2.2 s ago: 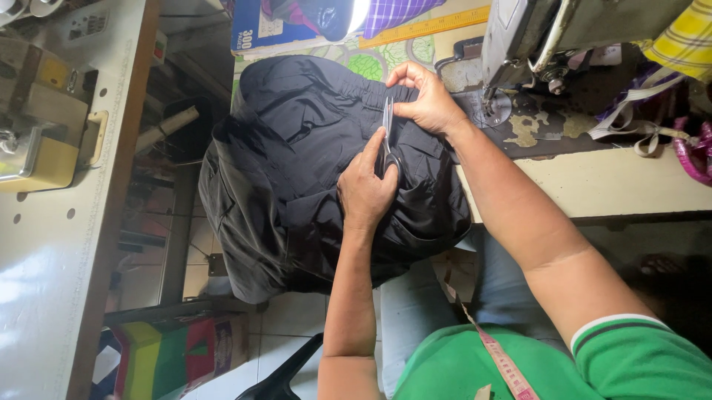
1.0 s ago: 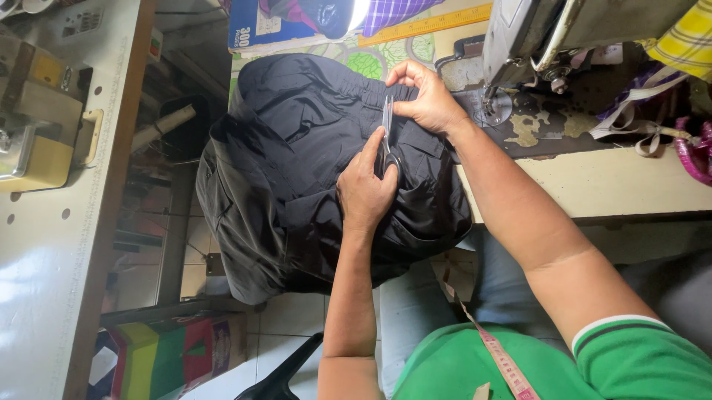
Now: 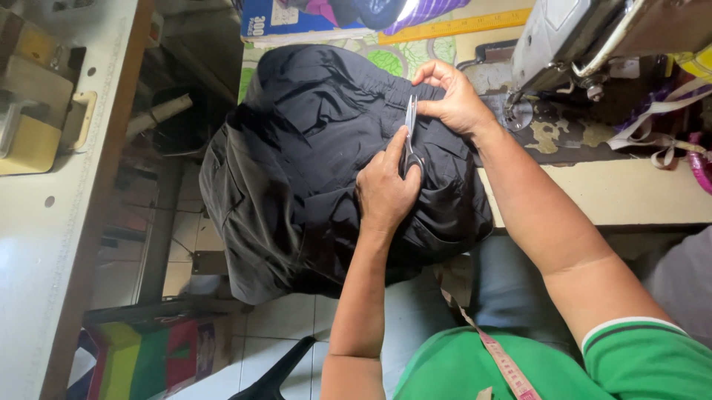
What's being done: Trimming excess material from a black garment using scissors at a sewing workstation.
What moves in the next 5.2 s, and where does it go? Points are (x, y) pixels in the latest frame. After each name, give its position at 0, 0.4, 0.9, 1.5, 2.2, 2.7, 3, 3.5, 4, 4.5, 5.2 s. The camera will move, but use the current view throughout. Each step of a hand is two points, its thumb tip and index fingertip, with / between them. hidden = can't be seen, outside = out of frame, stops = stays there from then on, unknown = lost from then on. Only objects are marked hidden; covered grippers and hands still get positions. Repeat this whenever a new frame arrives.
black-handled metal scissors: (409, 138) (406, 138) (402, 137) (399, 135) (397, 135) (390, 135) stops
left hand: (413, 164)/(402, 127) (412, 163)/(400, 127) (408, 161)/(398, 124) (408, 159)/(395, 124) (405, 160)/(393, 124) (400, 161)/(385, 127) (401, 160)/(386, 125) (399, 160)/(383, 125) (400, 162)/(384, 127) (403, 159)/(387, 123) (403, 164)/(384, 130)
right hand: (411, 106)/(417, 85) (410, 107)/(417, 85) (408, 106)/(417, 85) (409, 107)/(418, 79) (409, 112)/(419, 84) (407, 112)/(418, 84) (406, 112)/(416, 84) (402, 114)/(412, 87) (401, 115)/(411, 87) (403, 115)/(412, 88) (402, 115)/(400, 85)

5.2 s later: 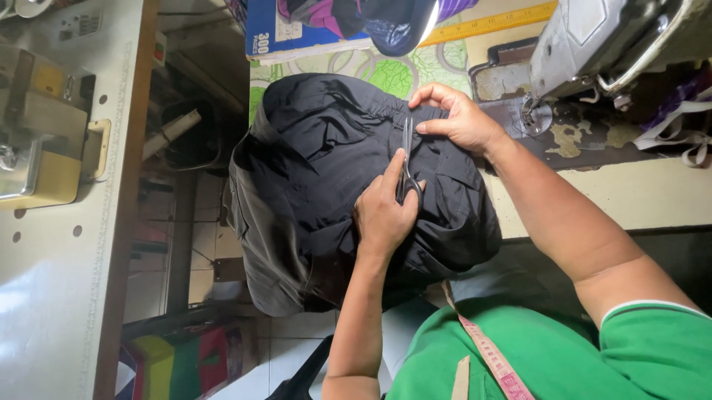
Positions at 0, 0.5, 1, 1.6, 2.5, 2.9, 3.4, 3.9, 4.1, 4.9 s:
black-handled metal scissors: (406, 157) (407, 157) (407, 153) (407, 154) (408, 144) (396, 145) (408, 156) (409, 155) (397, 149) (395, 149)
left hand: (422, 184)/(401, 151) (422, 182)/(402, 149) (423, 177)/(402, 144) (423, 176)/(404, 143) (423, 168)/(402, 134) (417, 168)/(390, 135) (422, 180)/(403, 148) (423, 179)/(403, 145) (412, 173)/(389, 142) (410, 172)/(387, 140)
right hand: (417, 131)/(413, 101) (418, 133)/(416, 100) (417, 130)/(415, 98) (416, 131)/(415, 98) (415, 131)/(413, 98) (414, 125)/(414, 93) (415, 125)/(411, 95) (415, 126)/(412, 96) (415, 128)/(413, 98) (431, 154)/(413, 105)

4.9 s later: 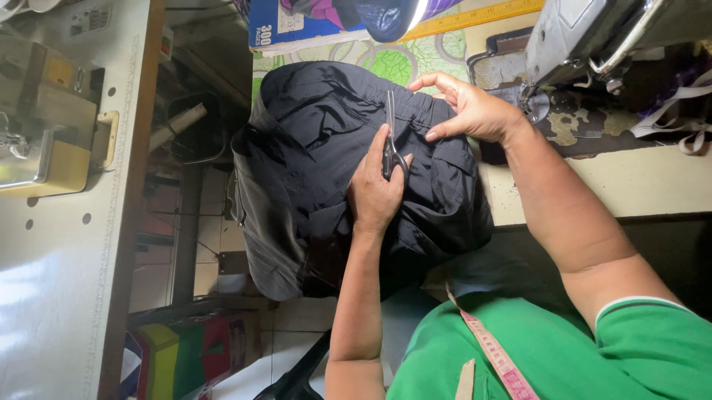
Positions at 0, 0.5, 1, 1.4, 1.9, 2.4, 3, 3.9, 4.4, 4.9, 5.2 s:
black-handled metal scissors: (392, 134) (391, 135) (389, 134) (391, 135) (392, 135) (391, 136) (392, 135) (395, 138) (393, 137) (406, 153) (407, 156)
left hand: (406, 158)/(383, 126) (404, 158)/(383, 126) (404, 157)/(383, 127) (406, 158)/(384, 132) (407, 159)/(386, 134) (406, 159)/(386, 135) (406, 159)/(388, 135) (405, 162)/(389, 132) (408, 160)/(388, 127) (413, 180)/(402, 144) (414, 183)/(403, 147)
right hand: (427, 140)/(409, 91) (424, 136)/(412, 99) (420, 127)/(414, 94) (421, 128)/(419, 93) (421, 120)/(417, 91) (420, 112)/(418, 90) (419, 113)/(417, 91) (418, 116)/(416, 92) (416, 132)/(409, 102) (419, 122)/(411, 101) (419, 121)/(411, 100)

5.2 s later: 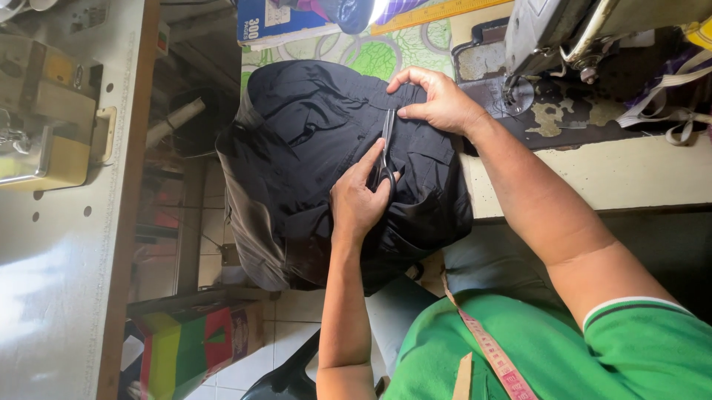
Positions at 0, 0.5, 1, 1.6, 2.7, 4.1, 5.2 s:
black-handled metal scissors: (385, 149) (386, 150) (386, 150) (387, 150) (385, 148) (382, 148) (365, 141)
left hand: (393, 176)/(381, 140) (392, 177)/(381, 142) (394, 176)/(383, 141) (394, 176)/(382, 142) (393, 174)/(381, 142) (390, 173)/(377, 142) (384, 166)/(359, 136)

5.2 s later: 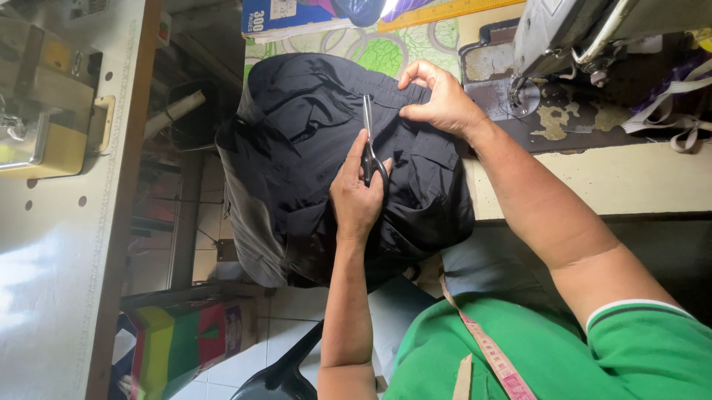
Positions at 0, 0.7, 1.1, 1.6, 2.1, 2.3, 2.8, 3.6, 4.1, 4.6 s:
black garment with elastic waistband: (344, 171) (343, 171) (343, 169) (344, 170) (343, 170) (344, 171) (344, 172) (344, 172) (343, 169) (353, 157)
black-handled metal scissors: (369, 139) (385, 145) (383, 147) (384, 148) (372, 143) (370, 141) (369, 143) (367, 144) (382, 150) (394, 140)
left hand: (387, 164)/(363, 133) (392, 171)/(379, 138) (391, 172)/(376, 141) (391, 173)/(378, 141) (388, 168)/(364, 140) (388, 166)/(364, 145) (388, 167)/(366, 147) (392, 166)/(376, 146) (405, 173)/(384, 151) (413, 164)/(399, 148)
right hand: (403, 110)/(403, 89) (391, 116)/(405, 88) (389, 116)/(405, 88) (390, 117)/(405, 89) (392, 108)/(405, 89) (395, 104)/(406, 89) (395, 112)/(401, 87) (396, 96)/(397, 104) (398, 87)/(399, 95) (421, 59)/(421, 66)

